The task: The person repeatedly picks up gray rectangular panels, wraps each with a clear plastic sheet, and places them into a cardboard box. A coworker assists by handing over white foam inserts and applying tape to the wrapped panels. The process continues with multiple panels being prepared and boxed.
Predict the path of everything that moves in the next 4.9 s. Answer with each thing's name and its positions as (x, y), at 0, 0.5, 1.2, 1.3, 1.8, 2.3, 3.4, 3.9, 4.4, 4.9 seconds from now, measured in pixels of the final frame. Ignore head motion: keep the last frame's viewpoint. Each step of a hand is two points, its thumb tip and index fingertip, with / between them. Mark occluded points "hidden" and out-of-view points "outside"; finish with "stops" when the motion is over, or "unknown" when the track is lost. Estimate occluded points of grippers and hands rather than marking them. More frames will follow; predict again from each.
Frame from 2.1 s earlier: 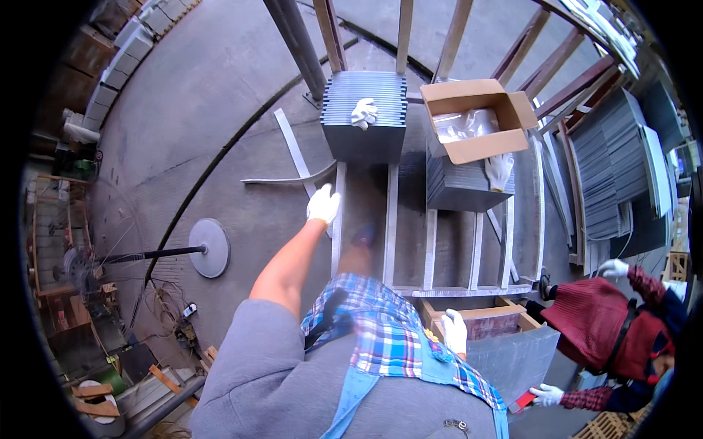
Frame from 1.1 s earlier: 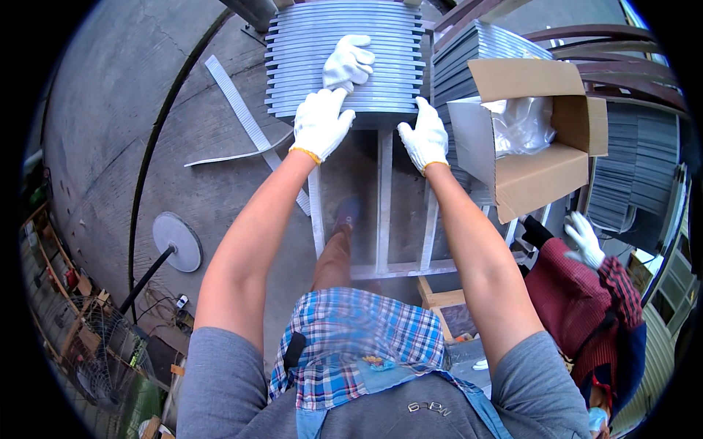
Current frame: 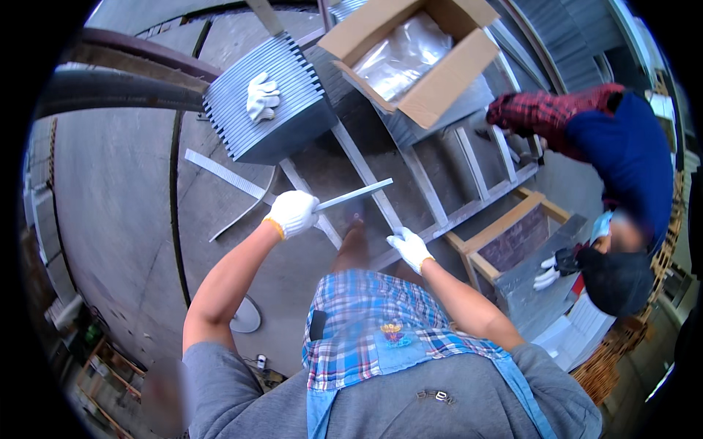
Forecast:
gray rectangular panel: (349, 196) (343, 232) (457, 296) (469, 299) (514, 286) (520, 285) (519, 291) (522, 292) stops
left hand: (313, 215)/(309, 212) (332, 282)/(321, 270) (459, 286)/(449, 280) (478, 286)/(465, 279) (524, 269)/(505, 258) (525, 267)/(505, 259) (520, 246)/(503, 247) (492, 264)/(478, 280) (490, 268)/(475, 282) (499, 275)/(483, 280)
right hand: (389, 237)/(395, 227) (415, 218)/(392, 214) (494, 321)/(486, 317) (497, 327)/(491, 324) (534, 313)/(526, 315) (534, 287)/(546, 284) (544, 254)/(556, 252) (544, 253)/(557, 249) (544, 258)/(557, 254) (544, 266)/(556, 264)

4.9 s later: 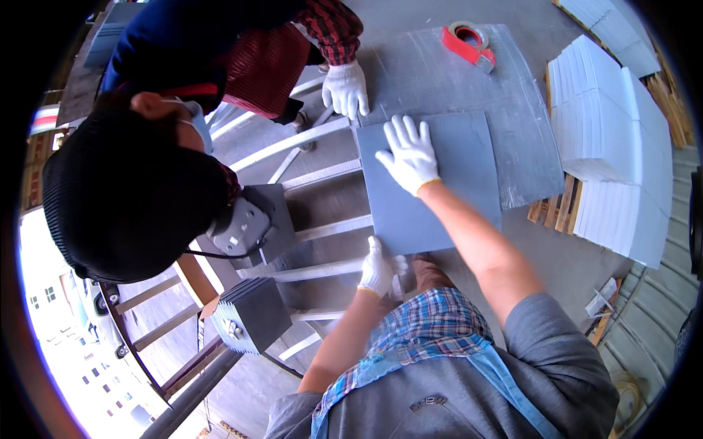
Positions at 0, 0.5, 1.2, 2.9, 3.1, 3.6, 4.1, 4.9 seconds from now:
gray rectangular panel: (431, 183) (424, 185) (431, 182) (422, 165) stops
clear plastic sheet: hidden hidden hidden (226, 250) (233, 240) (196, 263) (251, 246) (398, 180)
left hand: (370, 236)/(391, 242) (357, 240)/(392, 241) (367, 236)/(390, 242) (231, 264)/(233, 262) (238, 255)/(240, 254) (213, 271)/(214, 277) (290, 272)/(286, 271) (441, 202)/(435, 199)
right hand: (377, 160)/(384, 132) (456, 176)/(473, 155) (513, 219)/(530, 211) (369, 279)/(375, 277) (373, 285)/(379, 284) (269, 276)/(275, 264) (261, 250)/(271, 238) (433, 123)/(431, 123)

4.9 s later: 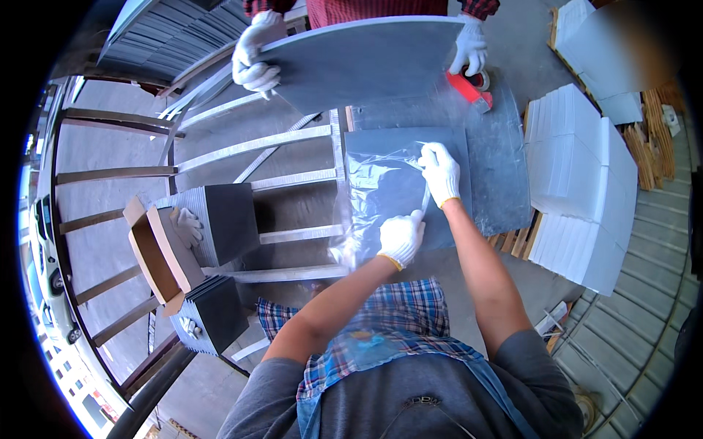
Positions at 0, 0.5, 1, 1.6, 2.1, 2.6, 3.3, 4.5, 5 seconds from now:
clear plastic sheet: (380, 198) (392, 192) (392, 190) (399, 187) (388, 208) (426, 218) (426, 218) hidden hidden
left hand: (421, 224)/(415, 221) (452, 208)/(447, 193) (450, 211)/(447, 180) (458, 214)/(454, 183) (359, 226)/(337, 214) (403, 207)/(411, 189) (432, 202)/(428, 174) (345, 207)/(356, 215) (370, 206)/(364, 211)
right hand: (425, 151)/(423, 151) (447, 148)/(448, 141) (452, 145)/(456, 136) (385, 158)/(395, 140) (400, 178)/(407, 155) (417, 179)/(414, 158) (448, 230)/(470, 224) (468, 247)/(475, 229) (468, 245)/(481, 226)

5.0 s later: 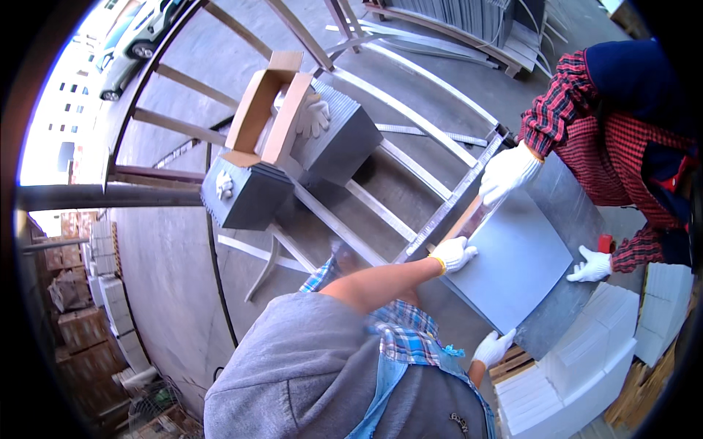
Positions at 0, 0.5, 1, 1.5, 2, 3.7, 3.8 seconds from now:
gray rectangular panel: (259, 200) (259, 200) (259, 200) (269, 210) (270, 210) (375, 308) (380, 313)
left hand: (473, 245)/(461, 244) (441, 247)/(435, 246) (247, 221)/(243, 225) (235, 228)/(226, 232) (237, 234)/(231, 235) (319, 303)/(330, 294) (329, 308)/(340, 300)
right hand: (496, 332)/(516, 327) (510, 314)/(534, 315) (441, 238)/(465, 218) (368, 245)/(383, 231) (367, 239)/(380, 228) (411, 313)/(408, 307) (416, 322)/(414, 318)

